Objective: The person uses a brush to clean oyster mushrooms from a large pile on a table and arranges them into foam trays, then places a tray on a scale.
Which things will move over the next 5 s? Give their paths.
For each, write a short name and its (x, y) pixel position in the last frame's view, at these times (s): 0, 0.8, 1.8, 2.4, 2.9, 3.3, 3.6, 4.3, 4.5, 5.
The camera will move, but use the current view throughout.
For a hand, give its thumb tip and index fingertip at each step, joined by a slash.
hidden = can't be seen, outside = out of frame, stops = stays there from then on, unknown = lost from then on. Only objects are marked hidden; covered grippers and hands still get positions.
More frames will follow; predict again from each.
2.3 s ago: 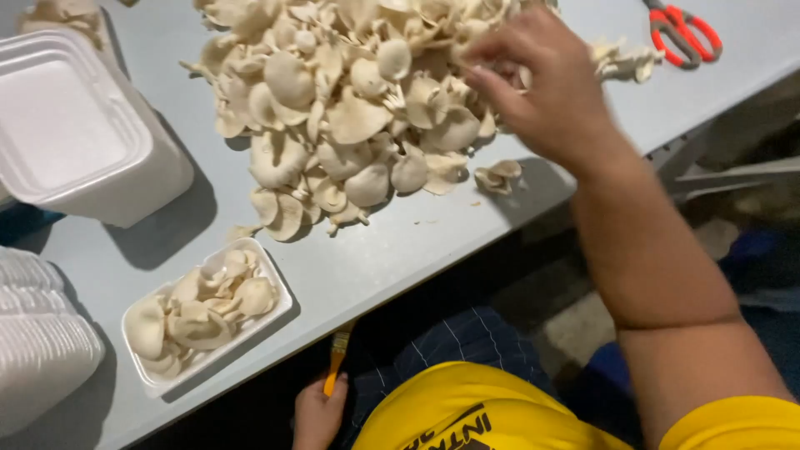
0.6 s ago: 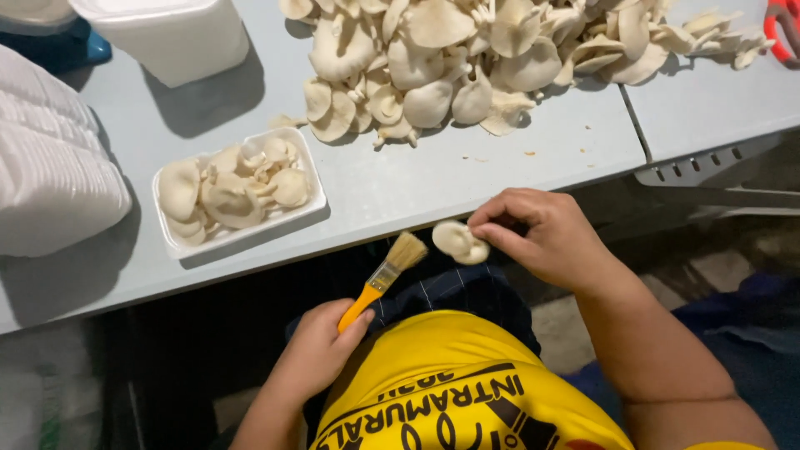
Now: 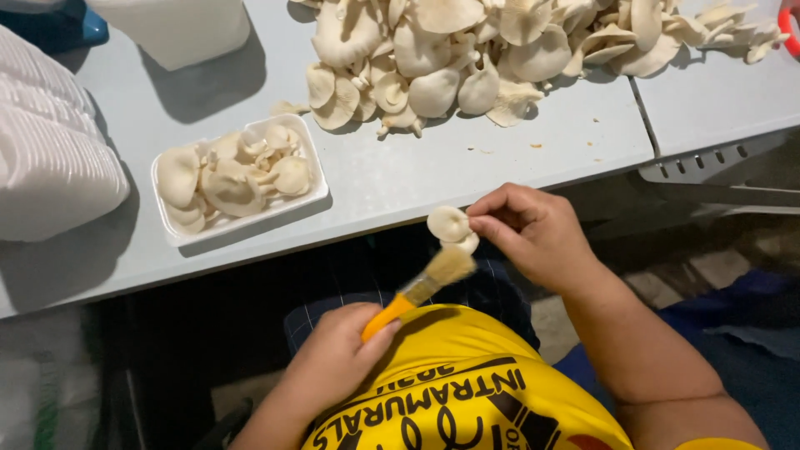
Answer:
yellow-handled brush: (418, 291) (411, 280) (393, 277) (393, 278) (389, 279) (386, 286) (400, 287) (395, 284) (401, 270) (396, 275)
small double-capped oyster mushroom: (452, 229) (442, 241) (450, 242) (444, 245) (440, 253) (449, 242) (444, 246) (451, 235) (441, 243) (445, 249)
left hand: (396, 325)/(382, 342) (392, 312)/(374, 340) (377, 305)/(356, 333) (374, 288)/(354, 327) (370, 292)/(348, 322) (367, 299)/(345, 333) (378, 304)/(354, 338) (374, 301)/(347, 336) (381, 287)/(355, 326) (378, 289)/(353, 326)
right hand: (472, 224)/(471, 217) (464, 238)/(461, 236) (471, 235)/(470, 230) (464, 233)/(461, 230) (461, 237)/(459, 234) (469, 230)/(468, 224) (462, 238)/(464, 233) (471, 227)/(471, 223) (464, 238)/(465, 233) (461, 233)/(461, 227)

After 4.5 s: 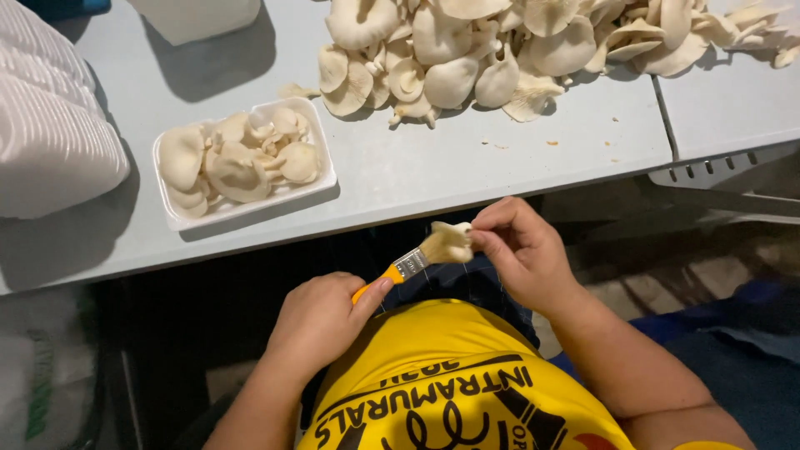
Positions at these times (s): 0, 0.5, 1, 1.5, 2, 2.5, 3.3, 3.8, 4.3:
yellow-handled brush: (408, 265) (403, 270) (383, 274) (403, 285) (398, 269) (352, 261) (346, 269) (341, 266) (341, 263)
small double-capped oyster mushroom: (451, 240) (455, 245) (456, 235) (453, 219) (427, 218) (261, 139) (267, 143) stops
left hand: (387, 282)/(358, 319) (384, 283)/(357, 320) (364, 284)/(346, 325) (380, 305)/(355, 334) (381, 284)/(359, 320) (345, 281)/(339, 280) (341, 288)/(328, 301) (339, 286)/(325, 292) (337, 285)/(321, 301)
right hand: (476, 236)/(477, 230) (473, 230)/(474, 224) (477, 225)/(479, 215) (473, 213)/(476, 203) (452, 209)/(453, 197) (276, 125)/(285, 122) (432, 52)/(422, 26) outside (515, 81)/(511, 59)

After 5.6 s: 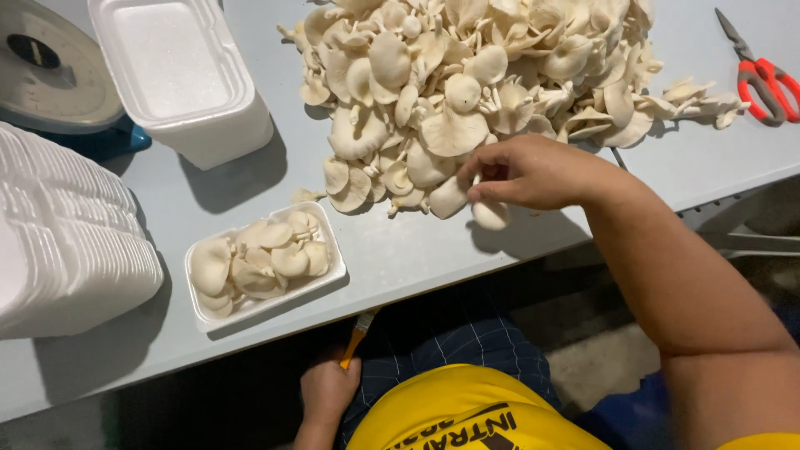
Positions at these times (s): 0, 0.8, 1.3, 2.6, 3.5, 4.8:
teardrop-shaped oyster mushroom: (490, 211) (256, 250) (236, 267) (235, 256) stops
oval oyster mushroom: (449, 196) (449, 196) (449, 196) (449, 196) (443, 198) (398, 213)
left hand: (354, 361)/(343, 376) (360, 354)/(349, 351) (358, 353)/(352, 353) (359, 355)/(351, 351) (358, 355)/(352, 350) (362, 356)/(351, 373)
right hand: (471, 194)/(461, 190) (275, 243)/(283, 233) (259, 260)/(273, 248) (301, 271)/(290, 260) (493, 183)/(459, 178) (437, 213)/(426, 198)

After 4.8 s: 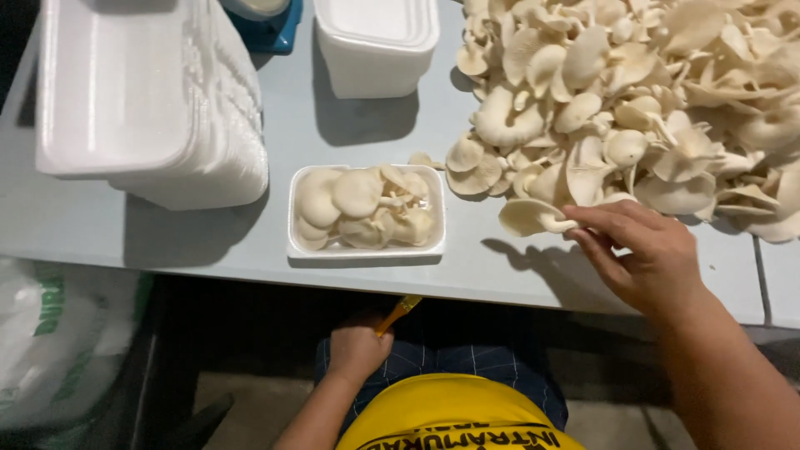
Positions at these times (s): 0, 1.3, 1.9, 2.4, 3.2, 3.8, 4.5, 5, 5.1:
yellow-handled brush: (396, 314) (385, 316) (395, 318) (415, 354) (408, 318) (417, 327) (442, 344) (537, 364) (517, 344)
oval oyster mushroom: (531, 217) (378, 187) stops
round long-stemmed oyster mushroom: (678, 193) (678, 193) (678, 193) (678, 193) (678, 193) (679, 205) (690, 295) (580, 388) (590, 400)
left hand: (388, 332)/(373, 344) (380, 331)/(368, 332) (390, 337)/(382, 348) (407, 372)/(397, 379) (398, 346)/(388, 356) (404, 359)/(398, 370) (422, 373)/(399, 384) (494, 383)/(479, 384) (473, 365)/(464, 366)
right hand: (571, 233)/(568, 213) (600, 208)/(605, 195) (519, 291)/(507, 276) (455, 365)/(458, 352) (718, 161)/(732, 180) (726, 180)/(730, 174) (746, 302)/(762, 292) (616, 384)/(614, 366) (624, 383)/(623, 360)

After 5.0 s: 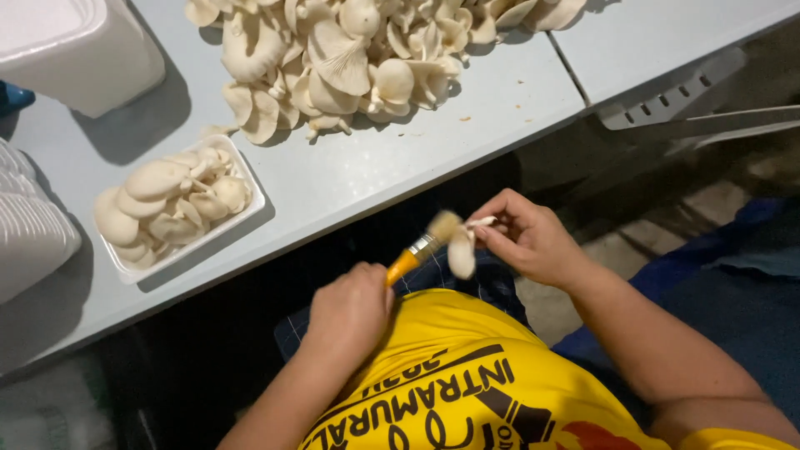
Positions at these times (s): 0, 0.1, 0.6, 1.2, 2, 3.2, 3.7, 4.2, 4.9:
yellow-handled brush: (419, 251) (400, 244) (392, 256) (423, 264) (385, 266) (342, 288) (346, 289) (344, 284) (334, 277)
round long-stemmed oyster mushroom: (462, 251) (476, 256) (475, 229) (477, 199) (441, 239) (144, 229) (152, 200) (160, 172) (160, 172)
left hand: (386, 288)/(380, 295) (367, 283)/(363, 288) (366, 296)/(354, 306) (392, 304)/(382, 314) (357, 302)/(352, 307) (328, 322)/(331, 327) (332, 322)/(333, 324) (332, 318)/(333, 323) (331, 309)/(334, 310)
right hand: (480, 231)/(474, 216) (489, 226)/(482, 207) (501, 208)/(499, 200) (508, 207)/(517, 195) (471, 229)/(480, 221) (178, 232)/(156, 226) (149, 242)/(101, 188) (153, 178)/(102, 117) (324, 161)/(305, 117)

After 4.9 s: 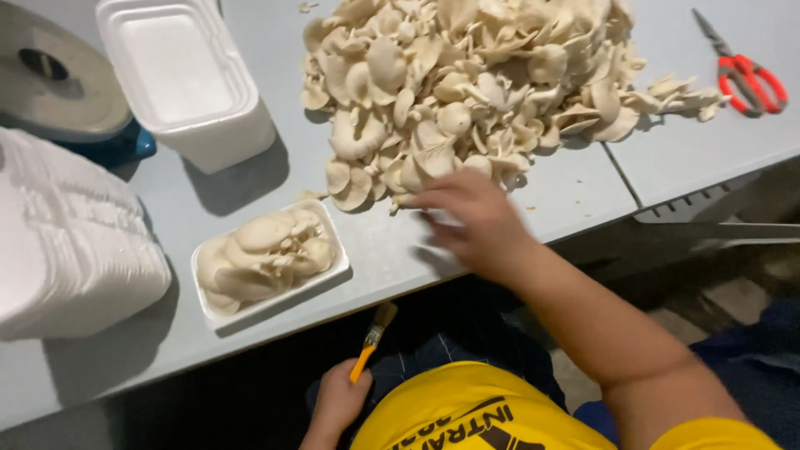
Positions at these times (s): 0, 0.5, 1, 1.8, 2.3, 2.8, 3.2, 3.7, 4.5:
yellow-handled brush: (371, 340) (372, 343) (370, 341) (365, 341) (368, 341) (371, 341) (365, 342) (362, 339) (428, 352)
fan-shaped oyster mushroom: (354, 188) (341, 164) (516, 80) (505, 228) (514, 227) (582, 146) (573, 151) (629, 169) (534, 297)
right hand: (411, 239)/(407, 202) (364, 170)/(361, 163) (526, 73)/(530, 70) (516, 222)/(506, 204) (515, 208)/(505, 190) (570, 160)/(562, 162) (569, 164)/(561, 157) (636, 174)/(628, 164) (542, 289)/(529, 275)

